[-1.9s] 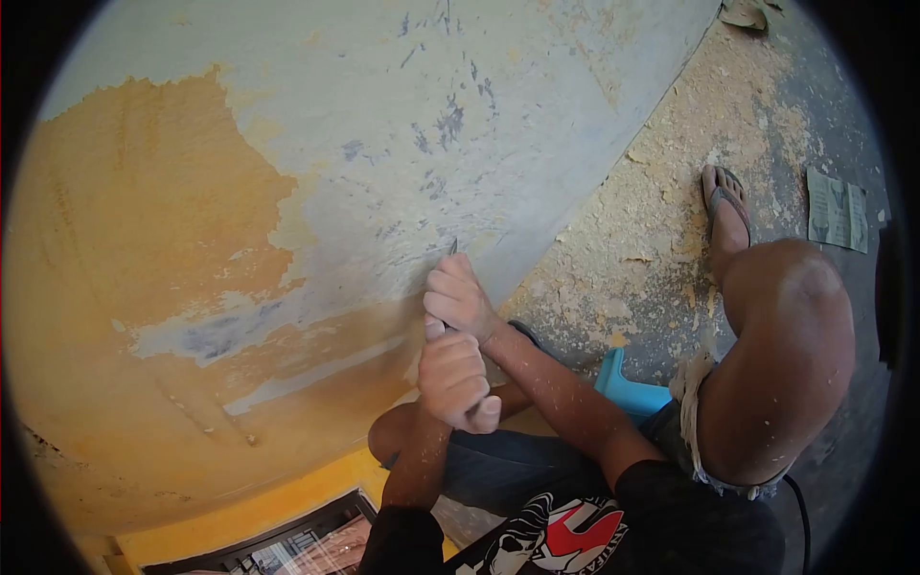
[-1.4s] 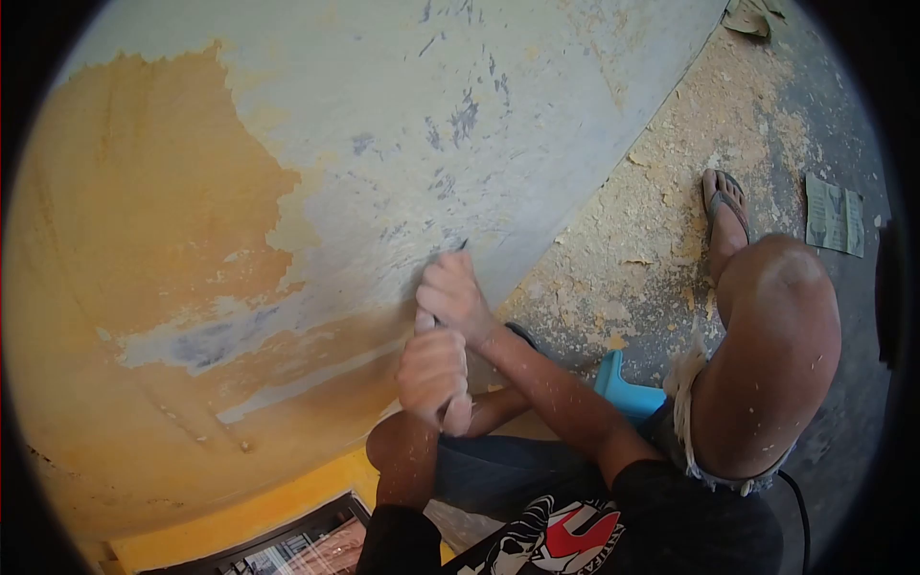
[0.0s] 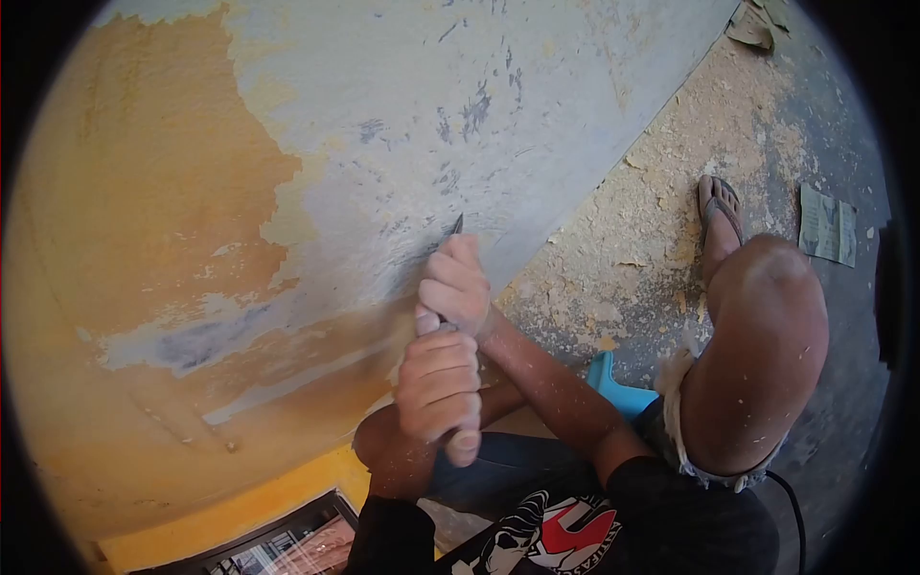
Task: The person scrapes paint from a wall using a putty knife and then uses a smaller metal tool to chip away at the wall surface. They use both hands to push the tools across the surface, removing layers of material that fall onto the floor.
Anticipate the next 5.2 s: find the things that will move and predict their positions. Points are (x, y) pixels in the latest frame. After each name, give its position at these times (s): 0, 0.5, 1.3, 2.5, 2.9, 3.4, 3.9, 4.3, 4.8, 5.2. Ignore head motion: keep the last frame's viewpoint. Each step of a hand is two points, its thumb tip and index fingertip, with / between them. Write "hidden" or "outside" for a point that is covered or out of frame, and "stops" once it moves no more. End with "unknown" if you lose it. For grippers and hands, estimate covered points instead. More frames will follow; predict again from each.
metal putty knife: (450, 287) (469, 277) (480, 274) (487, 268) (485, 268) (457, 286) (464, 282) (473, 275) (456, 291) (465, 288)
left hand: (480, 438)/(466, 403) (498, 389)/(475, 377) (514, 362)/(491, 361) (520, 352)/(495, 351) (517, 351)/(494, 351) (484, 400)/(468, 384) (494, 379)/(473, 369) (495, 358)/(476, 360) (492, 391)/(472, 383) (494, 386)/(471, 381)
right hand: (417, 317)/(438, 305) (435, 294)/(453, 285) (448, 289)/(469, 283) (451, 284)/(472, 282) (450, 286)/(471, 281) (425, 313)/(442, 302) (431, 300)/(451, 294) (435, 291)/(455, 289) (425, 311)/(444, 305) (429, 311)/(451, 307)

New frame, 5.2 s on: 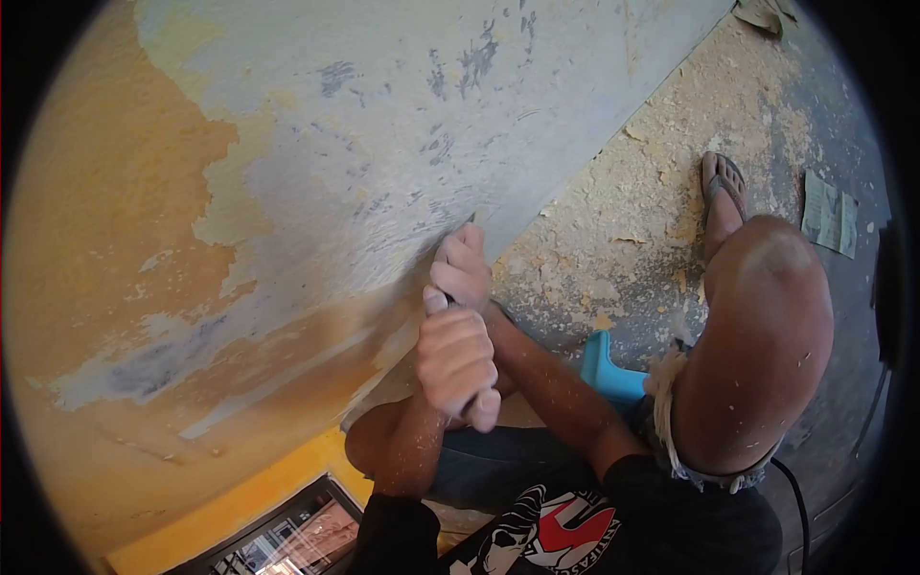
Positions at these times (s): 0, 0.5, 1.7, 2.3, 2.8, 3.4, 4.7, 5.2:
metal putty knife: (459, 276) (471, 265) (435, 302) (438, 296) (453, 289) (452, 275) (550, 312) (579, 269)
left hand: (500, 395)/(471, 386) (517, 380)/(483, 375) (488, 442)/(461, 414) (480, 429)/(462, 399) (489, 402)/(470, 386) (473, 393)/(454, 376) (649, 366)/(623, 360) (656, 329)/(644, 321)
right hand: (417, 301)/(442, 295) (430, 283)/(452, 282) (403, 330)/(425, 316) (408, 321)/(431, 310) (421, 306)/(439, 297) (413, 300)/(437, 292) (630, 266)/(676, 241) (608, 290)/(604, 303)

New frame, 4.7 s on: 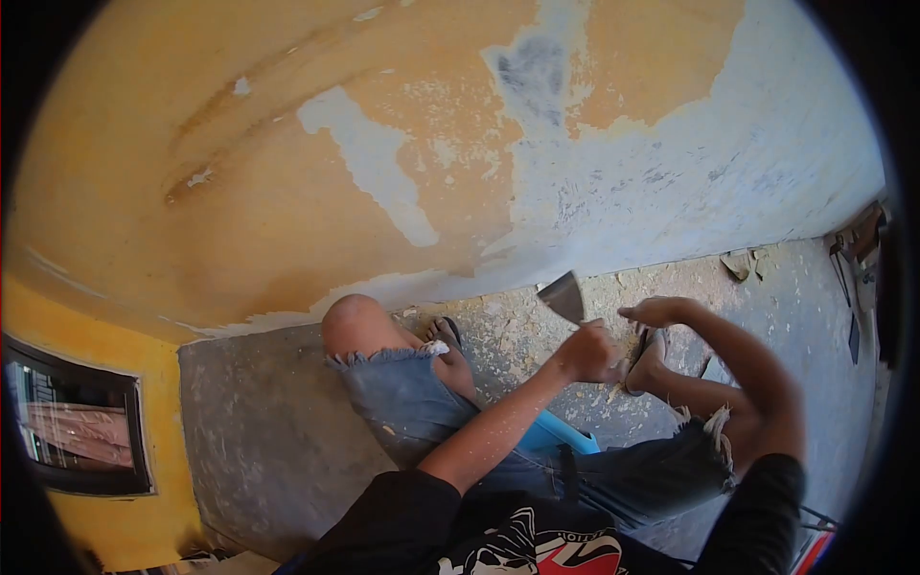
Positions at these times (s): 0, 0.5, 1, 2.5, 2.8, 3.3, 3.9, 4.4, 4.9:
metal putty knife: (572, 310) (584, 307) (562, 304) (547, 288) (546, 290) (557, 285) (559, 284) (556, 284) (540, 280)
left hand: (619, 369)/(603, 361) (609, 370)/(602, 362) (545, 331)/(543, 328) (531, 268)/(533, 271) (533, 272)/(534, 271) (540, 272)/(545, 274) (541, 270)/(545, 272) (538, 269)/(543, 271) (526, 272)/(529, 271)
right hand: (617, 317)/(636, 328) (603, 321)/(592, 332) (570, 313)/(567, 322) (547, 290)/(549, 298) (546, 298)/(550, 306) (559, 291)/(563, 297) (559, 289)/(561, 294) (557, 290)/(559, 297) (549, 287)/(548, 294)

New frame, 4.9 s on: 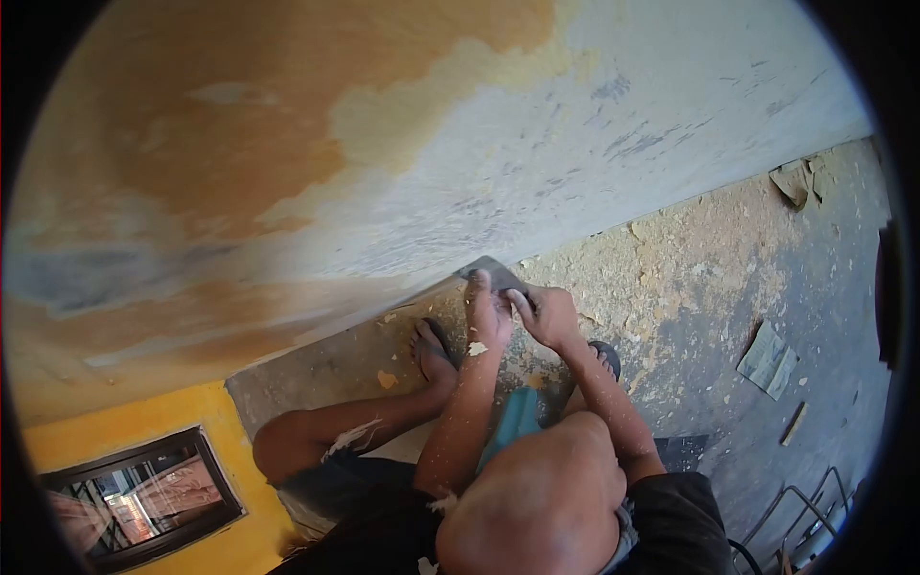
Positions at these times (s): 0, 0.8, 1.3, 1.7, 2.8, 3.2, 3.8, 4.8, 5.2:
metal putty knife: (505, 283) (499, 286) (493, 291) (490, 291) (493, 295) (480, 293) (504, 286) (500, 288) (507, 283)
left hand: (482, 276)/(490, 269) (471, 280)/(481, 273) (465, 278)/(477, 276) (456, 280)/(472, 277) (456, 278)/(468, 274) (444, 279)/(461, 272) (474, 273)/(490, 268) (469, 273)/(485, 270) (474, 266)/(490, 266)
right hand: (514, 297)/(520, 299) (509, 304)/(514, 304) (504, 303)/(508, 306) (498, 307)/(505, 311) (494, 307)/(498, 311) (487, 306)/(497, 314) (512, 301)/(516, 309) (509, 306)/(518, 315) (511, 298)/(518, 307)

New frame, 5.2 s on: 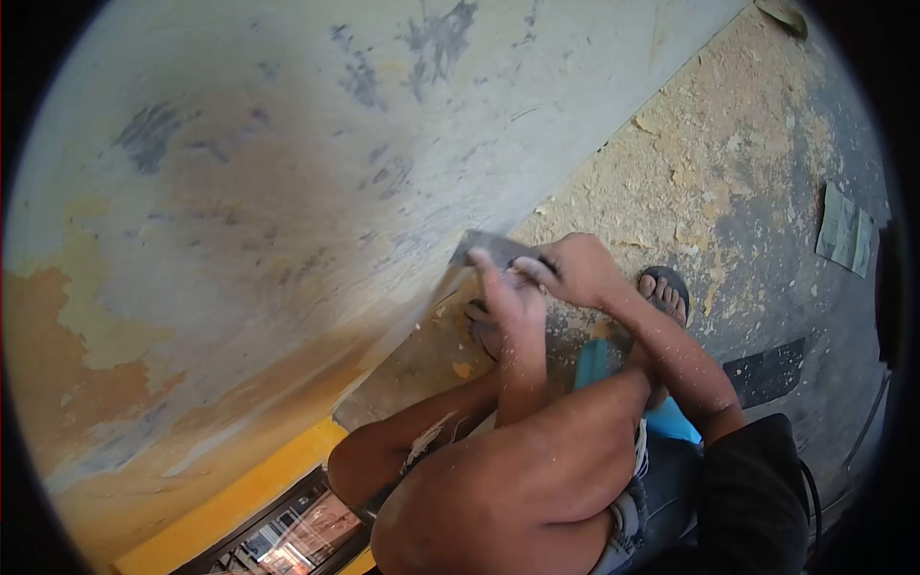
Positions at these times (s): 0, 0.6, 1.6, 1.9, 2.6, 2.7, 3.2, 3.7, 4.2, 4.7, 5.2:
metal putty knife: (509, 252) (481, 263) (510, 255) (504, 259) (525, 243) (521, 244) (534, 241) (498, 252) (522, 240) (507, 262) (513, 251)
left hand: (464, 250)/(487, 238) (439, 265)/(468, 248) (457, 256)/(484, 245) (460, 256)/(487, 245) (474, 250)/(501, 230) (472, 245)/(497, 227) (475, 242)/(504, 231) (454, 254)/(480, 237) (464, 246)/(489, 230) (461, 257)/(491, 244) (459, 255)/(485, 236)
right hand: (514, 270)/(533, 271) (498, 275)/(513, 268) (513, 275)/(534, 276) (514, 272)/(535, 274) (530, 270)/(557, 271) (528, 269)/(555, 271) (530, 260)/(557, 266) (508, 269)/(538, 270) (519, 261)/(549, 266) (520, 276)/(545, 280) (516, 273)/(545, 275)

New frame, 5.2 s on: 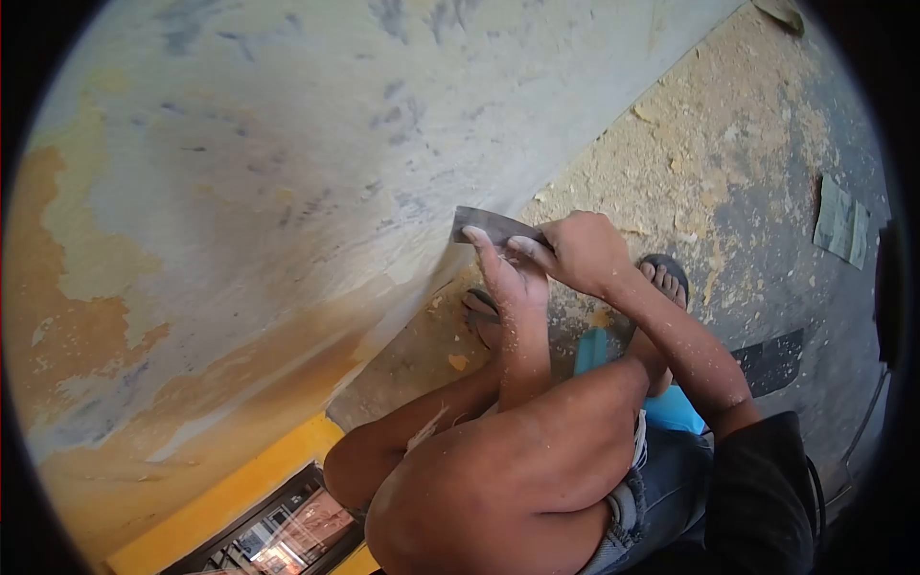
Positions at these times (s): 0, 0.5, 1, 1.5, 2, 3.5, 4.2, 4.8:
metal putty knife: (513, 231) (523, 231) (509, 242) (471, 252) (505, 230) (296, 525) (348, 347) (370, 283)
left hand: (459, 234)/(485, 218) (465, 233)/(493, 226) (459, 233)/(487, 224) (427, 255)/(463, 231) (450, 238)/(480, 218) (358, 437)/(346, 409) (521, 226)/(484, 301) (512, 190)/(481, 252)
right hand: (517, 251)/(545, 256) (514, 250)/(542, 256) (514, 255)/(545, 263) (496, 264)/(529, 264) (501, 254)/(535, 253) (298, 568)/(368, 531) unknown

